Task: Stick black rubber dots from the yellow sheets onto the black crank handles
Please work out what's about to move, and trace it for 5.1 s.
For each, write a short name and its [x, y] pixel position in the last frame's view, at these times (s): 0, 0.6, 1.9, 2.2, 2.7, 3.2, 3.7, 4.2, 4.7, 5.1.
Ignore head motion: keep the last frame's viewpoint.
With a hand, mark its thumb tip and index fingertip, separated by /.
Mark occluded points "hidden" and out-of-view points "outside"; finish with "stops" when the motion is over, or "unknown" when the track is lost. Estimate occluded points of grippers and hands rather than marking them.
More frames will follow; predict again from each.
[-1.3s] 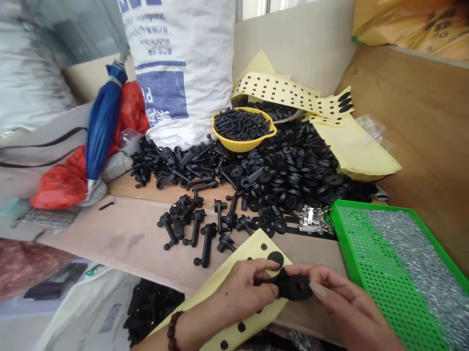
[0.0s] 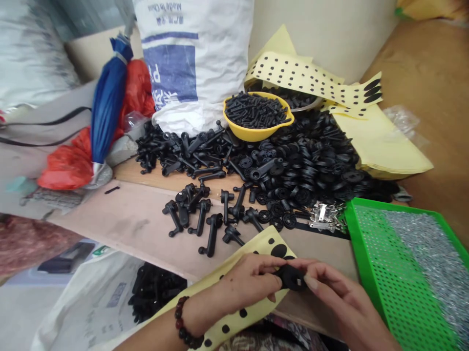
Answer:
yellow dotted backing sheet: [205, 292] [205, 292] [205, 292] [205, 292] [205, 312] [215, 322] [209, 299] [208, 294] [212, 291] [208, 294]
black crank handle: [282, 275] [284, 275] [285, 274] [286, 275] [200, 267] hidden hidden hidden hidden hidden
black rubber ring pad: [294, 279] [295, 279] [290, 277] [292, 278] [203, 270] hidden hidden hidden hidden hidden
black rubber ring pad: [278, 252] [278, 252] [278, 252] [278, 252] [278, 252] [295, 265] [298, 265] [299, 267] [299, 267] [300, 273]
black rubber ring pad: [294, 258] [294, 258] [294, 258] [294, 258] [299, 268] [303, 277] [307, 285] [305, 290] [305, 290] hidden
left hand: [285, 285]/[303, 274] [287, 280]/[298, 273] [301, 278]/[292, 271] [301, 279]/[292, 269] [201, 265]/[207, 256] [203, 306]/[214, 290] [287, 316]/[284, 295] [298, 299]/[293, 275] [289, 288]/[295, 271] [288, 293]/[293, 276]
right hand: [306, 273]/[310, 290] [305, 273]/[308, 290] [313, 284]/[301, 284] [311, 275]/[298, 266] [282, 283]/[274, 265] [298, 301]/[289, 282] [312, 282]/[301, 269] [308, 270]/[301, 266] [307, 268]/[302, 269] [304, 276]/[303, 287]

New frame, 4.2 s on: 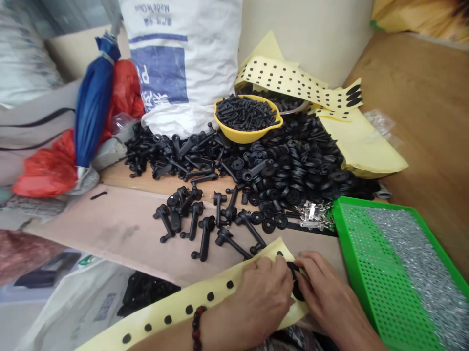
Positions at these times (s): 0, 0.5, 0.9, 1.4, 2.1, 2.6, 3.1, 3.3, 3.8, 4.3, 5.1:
black crank handle: [251, 229] [251, 229] [251, 229] [250, 232] [269, 272] [272, 279] [274, 280] [275, 280] [275, 281] [278, 276] [276, 275]
black rubber ring pad: [292, 268] [291, 268] [292, 274] [296, 274] [302, 273] [290, 276] [288, 277] [288, 277] [288, 278] [286, 278] [283, 276]
left hand: [291, 300]/[286, 276] [282, 289]/[288, 273] [282, 295]/[286, 277] [252, 239]/[253, 240] [276, 287]/[281, 266] [273, 274]/[291, 271] [278, 268]/[297, 280] [277, 271]/[294, 282] [281, 271]/[294, 280] [285, 277]/[288, 273] [282, 273]/[287, 269]
right hand: [300, 270]/[293, 267] [299, 268]/[294, 270] [296, 277]/[296, 288] unknown

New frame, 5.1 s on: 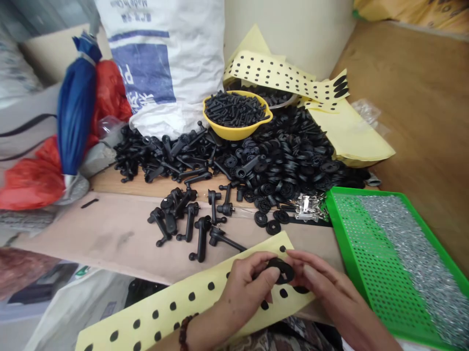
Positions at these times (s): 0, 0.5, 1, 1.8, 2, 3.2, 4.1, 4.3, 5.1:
yellow dotted backing sheet: [196, 302] [196, 302] [209, 311] [196, 307] [196, 306] [198, 318] [192, 301] stops
black crank handle: [273, 271] [249, 274] hidden hidden hidden hidden hidden hidden hidden
black crank handle: [227, 241] [227, 241] [227, 241] [227, 241] [227, 241] [226, 245] [279, 263] [269, 255] [274, 261]
black rubber ring pad: [281, 271] [255, 276] hidden hidden hidden hidden hidden hidden hidden
black rubber ring pad: [301, 288] [301, 285] [300, 282] [298, 290] [298, 289] [297, 311] [303, 310] [305, 294] [287, 265]
left hand: [279, 269]/[284, 264] [250, 276]/[254, 263] [164, 291]/[167, 268] [287, 303]/[291, 293] [288, 304]/[291, 293] [217, 253]/[232, 239] [262, 275]/[271, 263] [269, 270]/[276, 254] [269, 281]/[285, 267]
right hand: [301, 263]/[286, 253] [291, 275]/[275, 263] [305, 281]/[299, 274] [309, 287]/[303, 279] [310, 289]/[303, 287] [306, 309]/[307, 316] [310, 309]/[312, 319] [319, 288]/[321, 304] [298, 262]/[301, 275]

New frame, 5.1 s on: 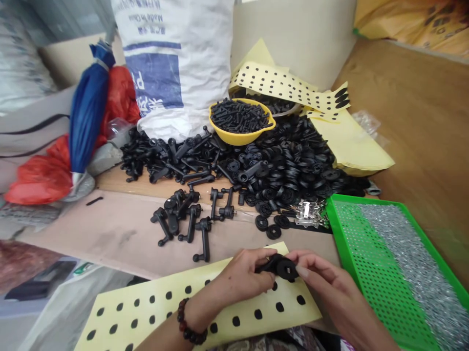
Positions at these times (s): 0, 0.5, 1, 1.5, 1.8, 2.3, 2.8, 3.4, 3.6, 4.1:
black rubber ring pad: [287, 269] [286, 268] [285, 267] [285, 267] [284, 266] [285, 267] [285, 268] [281, 267] [281, 268] [276, 265]
left hand: [269, 284]/[285, 271] [270, 283]/[286, 270] [270, 283]/[285, 263] [270, 283]/[285, 266] [276, 277]/[286, 264] [287, 270]/[287, 264] [283, 268]/[286, 265] [288, 267]/[276, 263] [290, 267]/[278, 263] [279, 263]/[271, 257]
right hand: [298, 266]/[301, 279] [296, 265]/[299, 279] [295, 265]/[298, 277] [294, 265]/[298, 277] [293, 265]/[297, 278] [292, 268]/[294, 281] [297, 269]/[291, 275] [296, 273]/[293, 280] [297, 273]/[290, 281] [303, 265]/[289, 257]

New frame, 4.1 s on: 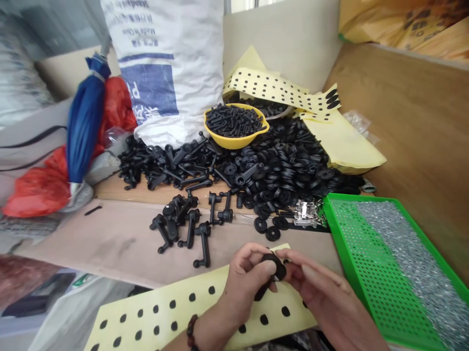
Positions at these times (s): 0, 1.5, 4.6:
yellow dotted backing sheet: [194, 307] [194, 307] [216, 291]
black crank handle: [270, 271] [270, 257] hidden
right hand: [302, 266]/[288, 258] [292, 290]/[283, 289] [285, 255]/[281, 262]

